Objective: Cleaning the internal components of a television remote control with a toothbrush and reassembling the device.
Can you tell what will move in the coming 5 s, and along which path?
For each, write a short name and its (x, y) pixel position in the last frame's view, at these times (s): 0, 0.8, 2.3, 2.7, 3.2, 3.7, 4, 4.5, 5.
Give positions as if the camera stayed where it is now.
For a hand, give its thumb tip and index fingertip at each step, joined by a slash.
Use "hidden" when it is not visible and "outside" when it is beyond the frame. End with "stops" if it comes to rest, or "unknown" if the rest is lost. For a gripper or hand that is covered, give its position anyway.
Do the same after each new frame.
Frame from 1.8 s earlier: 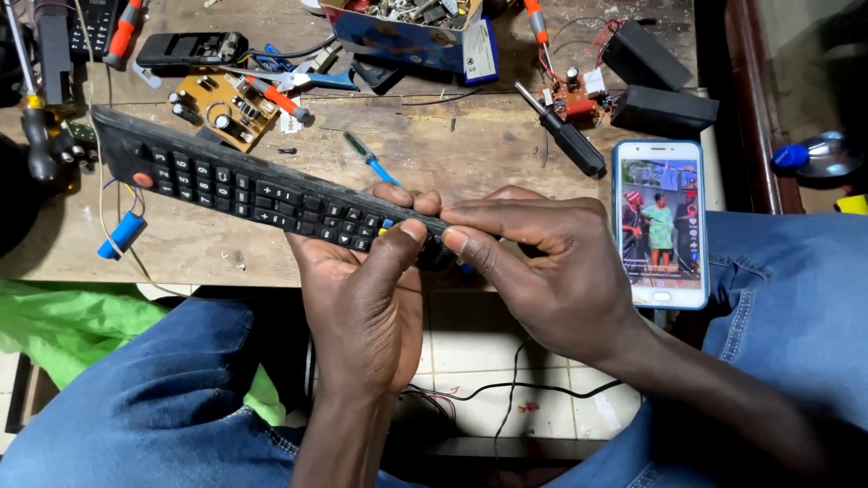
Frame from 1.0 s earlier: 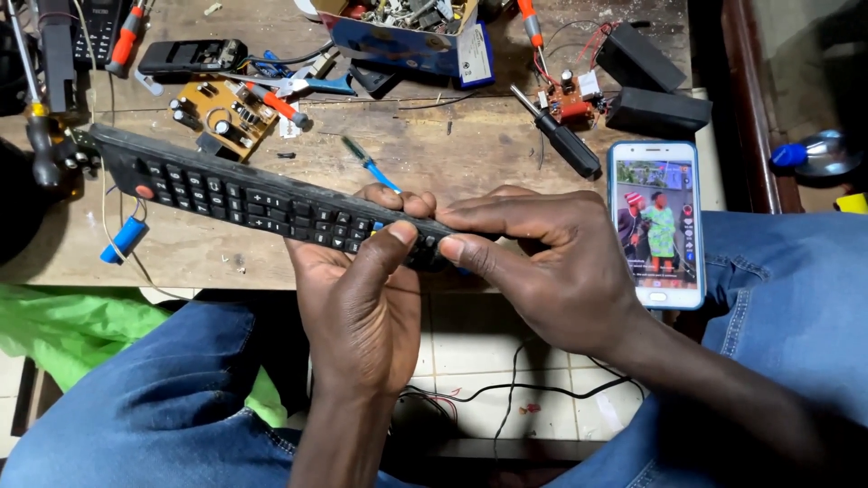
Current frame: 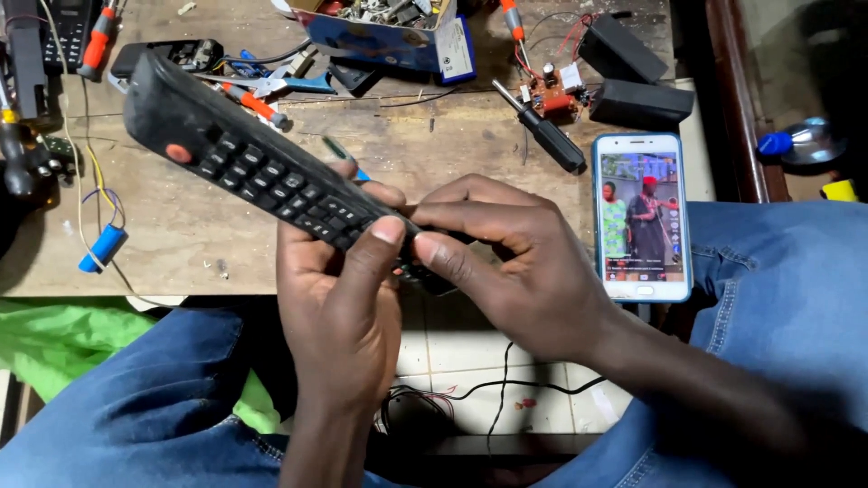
black TV remote control: (293, 184) (317, 196) (406, 245) (458, 280) (464, 280) (462, 276) (477, 315) (464, 332) (386, 336)
left hand: (389, 224)/(345, 173) (407, 222)/(350, 178) (334, 208)/(340, 162) (378, 214)/(361, 132) (399, 233)/(383, 138) (399, 238)/(380, 143) (376, 228)/(392, 148) (362, 218)/(363, 224) (293, 201)/(325, 303)
right hand: (419, 246)/(402, 225) (427, 234)/(404, 237) (404, 286)/(406, 277) (409, 271)/(421, 297) (413, 266)/(429, 270) (417, 270)/(424, 263) (438, 265)/(424, 296) (416, 270)/(418, 326) (374, 366)/(392, 356)

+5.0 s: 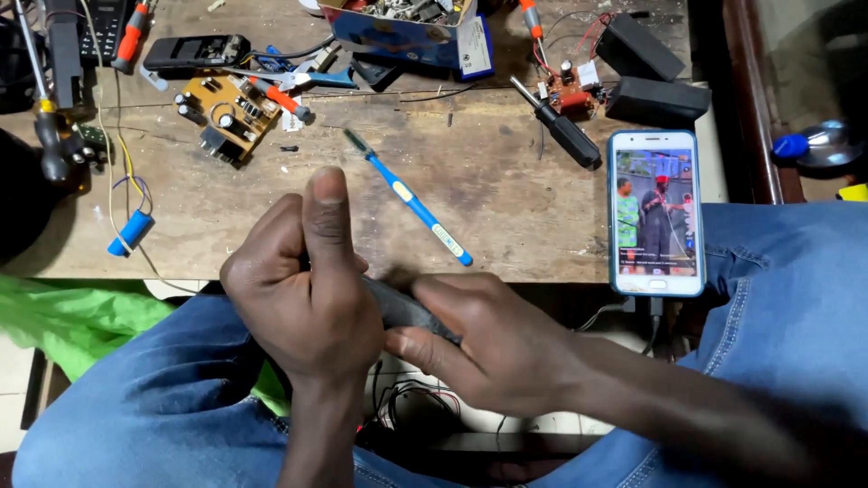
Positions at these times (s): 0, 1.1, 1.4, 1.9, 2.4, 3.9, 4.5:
black TV remote control: (404, 312) (359, 164) (298, 177) (271, 230) (282, 246) (303, 200) (277, 196)
left hand: (323, 180)/(348, 279) (425, 211)/(381, 164) (364, 200)/(322, 153) (261, 204)/(302, 199) (285, 199)/(321, 223) (359, 199)/(381, 176) (324, 200)/(346, 185)
right hand: (393, 340)/(408, 334) (435, 239)/(461, 205) (432, 242)/(439, 199) (384, 341)/(397, 270) (380, 333)/(398, 291) (455, 221)/(479, 277) (431, 247)/(458, 277)

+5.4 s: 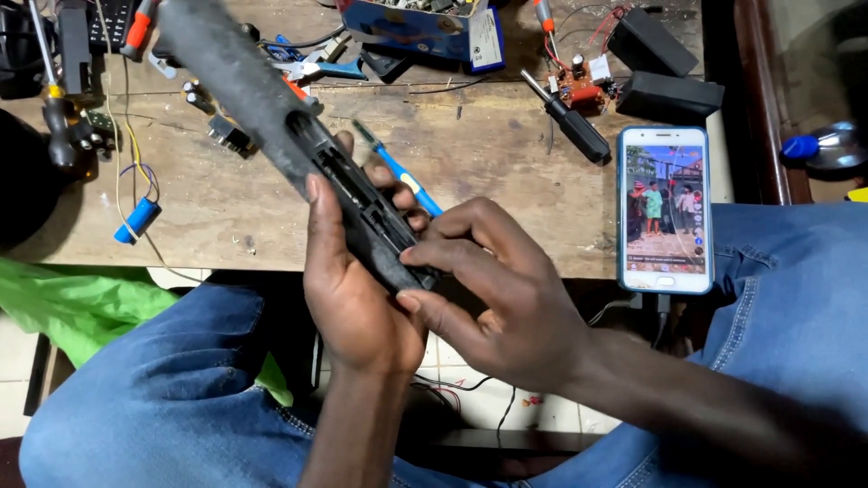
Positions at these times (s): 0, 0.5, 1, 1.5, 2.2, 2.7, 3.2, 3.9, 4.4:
black TV remote control: (305, 140) (441, 135) (525, 113) (626, 243) (471, 196) (442, 182) (480, 185) (478, 184) (399, 165)
left hand: (307, 190)/(350, 139) (355, 225)/(466, 146) (473, 266)/(498, 177) (623, 281)/(628, 251) (441, 211)/(498, 210) (441, 209)/(417, 145) (490, 229)/(454, 159) (479, 225)/(462, 158) (397, 189)/(383, 129)
right hand: (406, 299)/(404, 251) (451, 266)/(390, 195) (486, 211)/(463, 108) outside/(655, 44) (477, 208)/(442, 173) (465, 206)/(467, 170) (497, 171)/(496, 168) (508, 173)/(495, 168) (459, 225)/(454, 224)

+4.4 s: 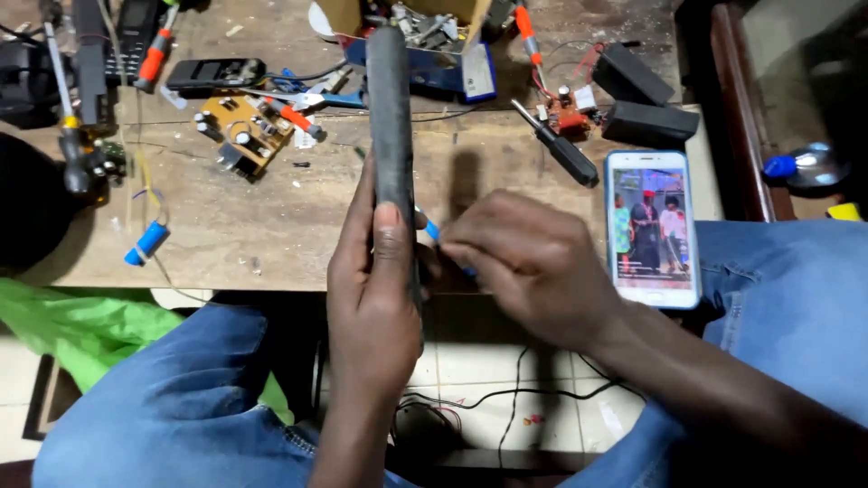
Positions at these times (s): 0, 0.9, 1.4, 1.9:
black TV remote control: (395, 190) (433, 245) (94, 227) (59, 241)
left hand: (392, 212)/(380, 157) (437, 231)/(448, 224) (107, 220)/(133, 210) (59, 235)/(95, 224)
right hand: (451, 244)/(447, 243) (484, 199)/(484, 195) (414, 167)/(414, 175) (336, 105)/(325, 113)

